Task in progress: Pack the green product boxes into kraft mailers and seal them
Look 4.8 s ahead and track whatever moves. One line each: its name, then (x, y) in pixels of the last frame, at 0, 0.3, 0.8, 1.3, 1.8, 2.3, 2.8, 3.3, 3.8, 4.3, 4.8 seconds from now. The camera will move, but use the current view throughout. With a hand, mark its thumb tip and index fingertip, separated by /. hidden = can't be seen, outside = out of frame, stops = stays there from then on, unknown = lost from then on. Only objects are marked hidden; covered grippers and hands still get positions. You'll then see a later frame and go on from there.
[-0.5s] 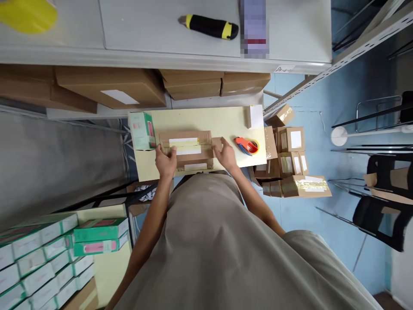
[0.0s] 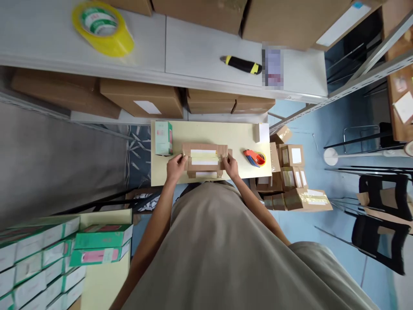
kraft mailer box: (205, 159) (200, 143) (201, 157) (205, 146) (212, 149) (222, 139) (279, 102) (279, 102) (224, 138) (216, 150) (212, 149)
left hand: (186, 155)/(186, 160) (182, 158)/(181, 153) (182, 155)/(182, 153) (178, 151)/(179, 147) (188, 162)/(185, 156) (195, 150)/(193, 143) (234, 112)/(232, 108) (273, 98)/(275, 85) (196, 151)/(196, 147) (201, 163)/(205, 155) (193, 160)/(189, 150)
right hand: (223, 153)/(222, 155) (225, 155)/(228, 149) (224, 151)/(226, 154) (235, 149)/(228, 153) (231, 150)/(233, 156) (237, 137)/(237, 139) (267, 102)/(258, 100) (270, 52)/(264, 50) (234, 144)/(229, 144) (229, 155)/(227, 149) (230, 150)/(234, 147)

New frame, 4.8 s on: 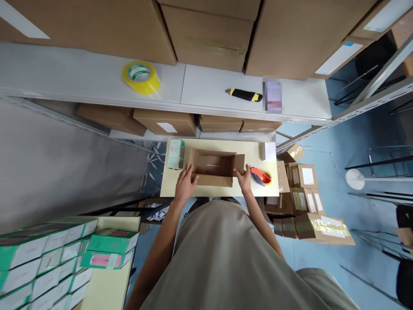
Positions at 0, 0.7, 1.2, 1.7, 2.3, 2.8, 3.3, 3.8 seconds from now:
kraft mailer box: (214, 167) (186, 209) outside outside outside stops
left hand: (198, 176)/(195, 166) (170, 230)/(160, 222) outside outside outside outside outside outside
right hand: (233, 168)/(238, 165) (217, 190)/(220, 194) outside/(122, 289) outside outside unknown

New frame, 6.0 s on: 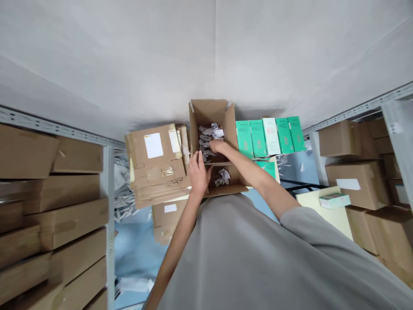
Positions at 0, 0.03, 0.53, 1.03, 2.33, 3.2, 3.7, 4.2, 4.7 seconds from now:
kraft mailer box: (225, 179) (225, 179) (225, 179) (225, 179) (340, 241) (357, 240) (358, 241) (364, 245) (404, 263)
green product box: (334, 201) (334, 201) (334, 201) (334, 201) (334, 201) (334, 201) (339, 197) (356, 198) (373, 250)
crumpled paper wad: hidden hidden (230, 177) (326, 213) stops
right hand: (203, 149)/(206, 143) (207, 148)/(208, 143) (239, 183)/(234, 182) (250, 176)/(255, 170) (352, 274)/(345, 272) (367, 271)/(363, 269) (364, 268)/(360, 265) (371, 271)/(367, 268) (386, 275)/(403, 266)

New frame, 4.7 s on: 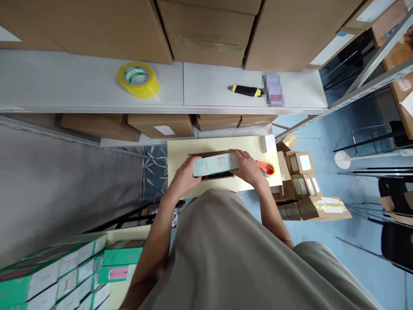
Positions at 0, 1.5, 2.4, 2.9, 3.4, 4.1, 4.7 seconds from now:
kraft mailer box: (213, 168) (213, 168) (218, 171) (181, 266) outside outside outside
green product box: (216, 164) (207, 170) outside stops
left hand: (197, 175)/(201, 158) (195, 174)/(200, 165) (187, 178)/(188, 180) (156, 277)/(157, 283) outside outside outside
right hand: (234, 170)/(226, 150) (221, 170)/(217, 164) (237, 167)/(237, 170) (216, 212)/(221, 210) outside outside outside

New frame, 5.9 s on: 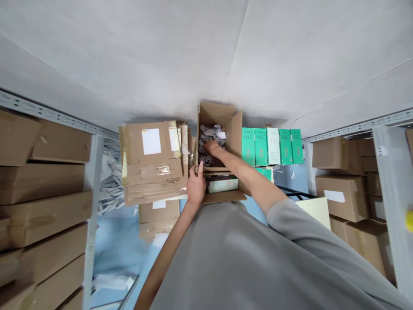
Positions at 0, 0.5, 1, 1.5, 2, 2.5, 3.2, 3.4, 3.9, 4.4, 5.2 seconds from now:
kraft mailer box: (222, 186) (222, 186) (222, 186) (222, 186) (222, 186) (222, 186) (222, 186) (223, 184) (251, 210) (325, 246) (332, 250)
crumpled paper wad: hidden hidden (207, 146) (235, 185) (237, 184) (237, 184) (237, 184) (237, 184) (237, 184) (237, 184) hidden
crumpled paper wad: hidden hidden hidden hidden hidden (224, 147) (232, 179) stops
left hand: (200, 176)/(200, 162) (200, 179)/(201, 165) (199, 179)/(198, 166) (201, 177)/(197, 164) (199, 179)/(200, 165) (199, 181)/(202, 166) (202, 187)/(183, 173) (201, 191)/(193, 184) (220, 208)/(214, 207) (315, 228)/(309, 223) (331, 239)/(331, 235)

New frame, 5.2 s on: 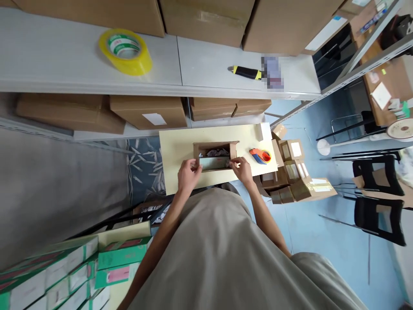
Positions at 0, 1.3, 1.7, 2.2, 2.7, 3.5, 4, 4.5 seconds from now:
red and blue tape dispenser: (260, 156) (260, 156) (260, 156) (259, 153) (236, 141) (224, 150) (223, 150) (219, 152)
left hand: (200, 165)/(197, 162) (200, 154)/(198, 153) (203, 155)/(201, 154) (204, 155)/(202, 153) (204, 155)/(204, 153) (212, 148)/(213, 154) (211, 150)/(212, 152) (193, 154)/(194, 158)
right hand: (231, 163)/(231, 162) (236, 153)/(233, 150) (243, 151)/(241, 147) (256, 158)/(257, 158) (241, 148)/(241, 149) (228, 155)/(233, 152) (225, 154)/(231, 152) (217, 155)/(228, 153)

